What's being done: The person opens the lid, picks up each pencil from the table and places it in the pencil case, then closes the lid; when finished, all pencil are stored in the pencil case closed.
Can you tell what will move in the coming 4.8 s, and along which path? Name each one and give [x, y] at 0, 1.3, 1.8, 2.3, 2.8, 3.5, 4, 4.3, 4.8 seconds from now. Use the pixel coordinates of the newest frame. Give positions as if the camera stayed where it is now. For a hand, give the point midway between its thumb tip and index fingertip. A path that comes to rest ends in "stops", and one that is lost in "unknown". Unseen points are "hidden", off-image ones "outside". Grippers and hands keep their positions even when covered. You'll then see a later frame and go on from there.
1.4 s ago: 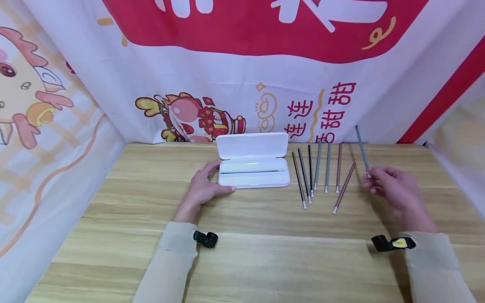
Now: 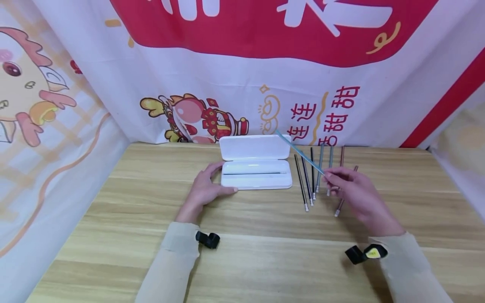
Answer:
teal pencil: [302, 155] [265, 165] [259, 168] [254, 169] stops
right hand: [318, 172] [290, 159] [283, 162] [276, 163] [275, 167] [275, 168] [280, 164] [294, 165] [312, 171]

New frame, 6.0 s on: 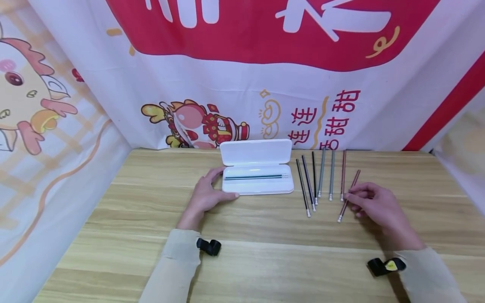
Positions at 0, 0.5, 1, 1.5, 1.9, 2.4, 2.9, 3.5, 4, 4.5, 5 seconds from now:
red pencil: [349, 195] [348, 196] [349, 196] [349, 195] [357, 195] [366, 194] [372, 190] [386, 175] [371, 175] [353, 174] [334, 173]
right hand: [342, 192] [340, 192] [344, 196] [342, 197] [352, 197] [363, 204] [367, 198] [378, 185] [368, 180] [351, 179] [335, 180]

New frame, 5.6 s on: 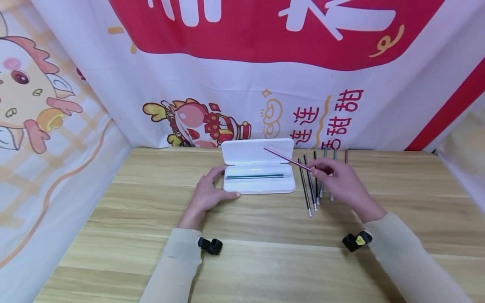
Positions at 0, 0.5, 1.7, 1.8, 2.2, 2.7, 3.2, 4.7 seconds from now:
red pencil: [294, 162] [278, 160] [279, 165] [279, 167] [272, 168] [263, 172] [257, 173] [257, 174]
right hand: [306, 169] [289, 161] [290, 164] [289, 165] [283, 165] [274, 170] [269, 173] [268, 171]

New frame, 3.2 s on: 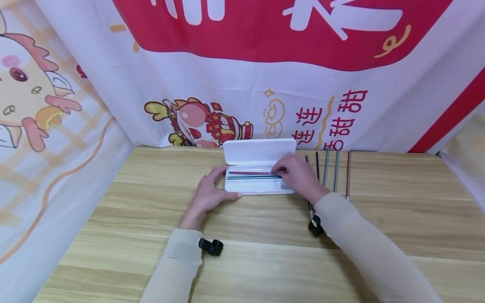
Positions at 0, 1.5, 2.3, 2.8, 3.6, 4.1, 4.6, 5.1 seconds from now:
right hand: [271, 173] [270, 171] [304, 171] [336, 187] [340, 201] [337, 199] stops

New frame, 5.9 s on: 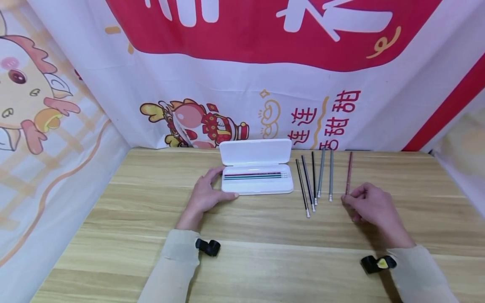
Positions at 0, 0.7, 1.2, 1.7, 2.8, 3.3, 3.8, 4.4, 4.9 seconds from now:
red pencil: [349, 176] [352, 177] [357, 164] [366, 154] [303, 168] [275, 165] [267, 168] [258, 169] [256, 169]
right hand: [344, 198] [349, 196] [352, 187] [359, 177] [334, 173] [302, 164] [291, 162] [282, 163] [279, 163]

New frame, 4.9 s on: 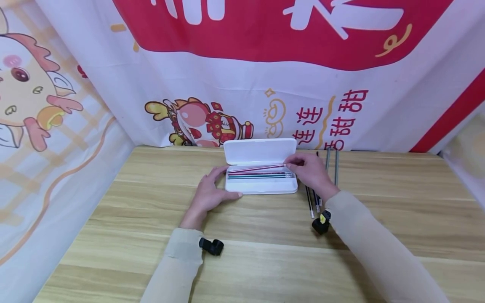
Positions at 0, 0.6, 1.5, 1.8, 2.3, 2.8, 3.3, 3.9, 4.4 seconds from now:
right hand: [283, 163] [283, 166] [283, 169] [283, 169] [282, 168] [293, 160] [326, 165] [344, 185] [342, 193]

